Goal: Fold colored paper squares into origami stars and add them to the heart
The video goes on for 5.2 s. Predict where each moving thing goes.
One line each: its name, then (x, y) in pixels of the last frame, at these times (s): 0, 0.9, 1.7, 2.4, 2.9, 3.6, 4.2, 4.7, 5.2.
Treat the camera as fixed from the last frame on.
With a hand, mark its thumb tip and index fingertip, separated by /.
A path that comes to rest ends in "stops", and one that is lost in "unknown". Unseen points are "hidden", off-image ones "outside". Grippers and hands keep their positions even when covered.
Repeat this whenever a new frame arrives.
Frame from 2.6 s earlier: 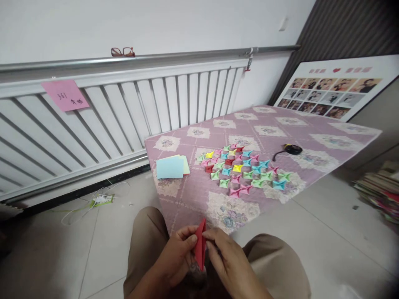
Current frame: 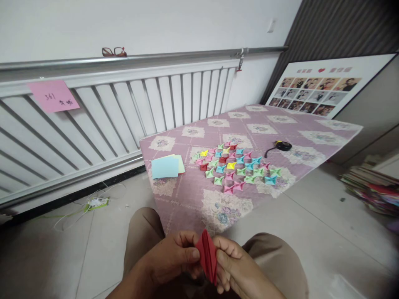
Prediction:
red folded origami paper: (207, 256) (205, 236) (200, 231) (206, 237) (206, 234) (203, 234) (200, 226) (200, 231) (205, 232)
left hand: (199, 251)/(203, 254) (201, 243)/(196, 239) (205, 234)/(206, 235) (205, 245)/(210, 249) (204, 245)/(203, 251) (203, 243)/(203, 244) (204, 232)/(204, 236) (203, 239)/(205, 242) (201, 241)/(207, 247)
right hand: (215, 249)/(211, 259) (213, 237)/(216, 248) (208, 231)/(211, 238) (208, 222)/(209, 228) (212, 218)/(212, 232) (207, 219)/(211, 233) (207, 226)/(206, 240) (208, 226)/(206, 236) (197, 232)/(199, 235)

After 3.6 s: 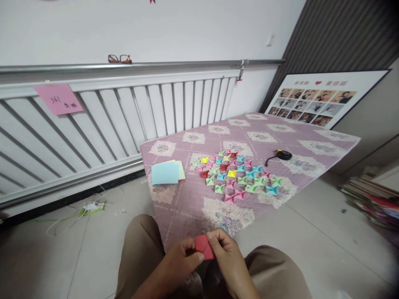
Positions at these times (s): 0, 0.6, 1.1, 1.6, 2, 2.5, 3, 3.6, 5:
red folded origami paper: (203, 247) (201, 237) (201, 244) (205, 244) (204, 253) (203, 252) (198, 229) stops
left hand: (203, 257)/(203, 258) (204, 244)/(205, 249) (204, 253)/(205, 255) (202, 255)/(208, 261) (198, 260)/(197, 266) (198, 259)/(199, 264) (198, 238)/(200, 236) (191, 225)/(193, 224) (191, 224)/(191, 226)
right hand: (208, 231)/(212, 245) (208, 239)/(207, 253) (209, 238)/(207, 249) (198, 244)/(199, 247) (199, 246)/(201, 248) (202, 242)/(201, 243) (202, 228)/(206, 237) (206, 227)/(203, 228) (204, 227)/(204, 231)

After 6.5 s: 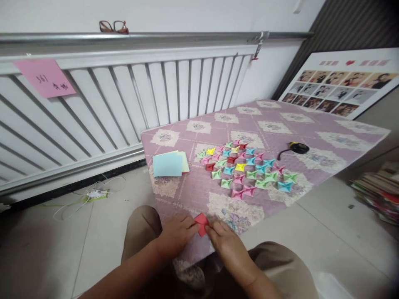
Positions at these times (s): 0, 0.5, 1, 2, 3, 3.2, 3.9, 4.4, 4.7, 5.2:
left hand: (194, 231)/(198, 227) (198, 244)/(202, 230) (195, 242)/(199, 227) (197, 234)/(199, 229) (197, 226)/(198, 221) (197, 225)/(197, 225) (195, 228)/(196, 229) (192, 226)/(193, 230) (193, 223)/(192, 228) (194, 221)/(191, 224)
right hand: (211, 233)/(205, 228) (202, 247)/(197, 228) (201, 257)/(199, 233) (210, 229)/(209, 228) (210, 226)/(207, 222) (209, 225)/(207, 226) (207, 228)/(204, 228) (208, 227)/(207, 228) (208, 222)/(208, 227) (207, 221)/(210, 227)

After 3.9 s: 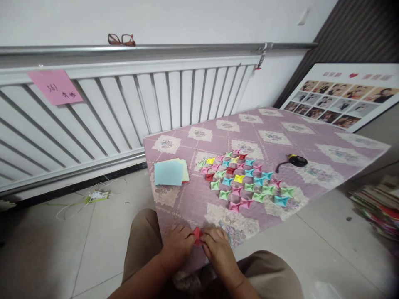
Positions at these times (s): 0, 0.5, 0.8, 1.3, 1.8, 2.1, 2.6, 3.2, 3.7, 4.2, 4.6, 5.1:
left hand: (192, 239)/(193, 240) (189, 237)/(190, 241) (190, 234)/(189, 239) (191, 232)/(188, 235) (192, 231)/(189, 232) (192, 231)/(189, 230) (197, 237)/(201, 234) stops
right hand: (203, 239)/(200, 240) (204, 239)/(204, 239) (204, 234)/(204, 239) (204, 232)/(206, 239) (204, 232)/(206, 240) (204, 230)/(207, 240) (204, 233)/(206, 240) (207, 234)/(208, 240) (206, 234)/(208, 239) (212, 250)/(207, 238) (208, 255)/(204, 239) (195, 254)/(195, 237)

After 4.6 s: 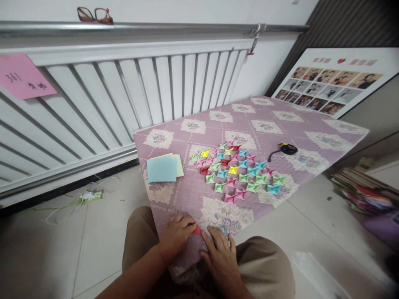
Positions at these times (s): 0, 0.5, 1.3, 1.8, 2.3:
left hand: (190, 231)/(196, 227) (191, 232)/(197, 227) (187, 245)/(192, 233) (189, 247)/(190, 233) (193, 248)/(194, 232)
right hand: (205, 248)/(201, 233) (193, 249)/(192, 233) (191, 250)/(191, 233) (198, 249)/(195, 233) (198, 249)/(195, 234)

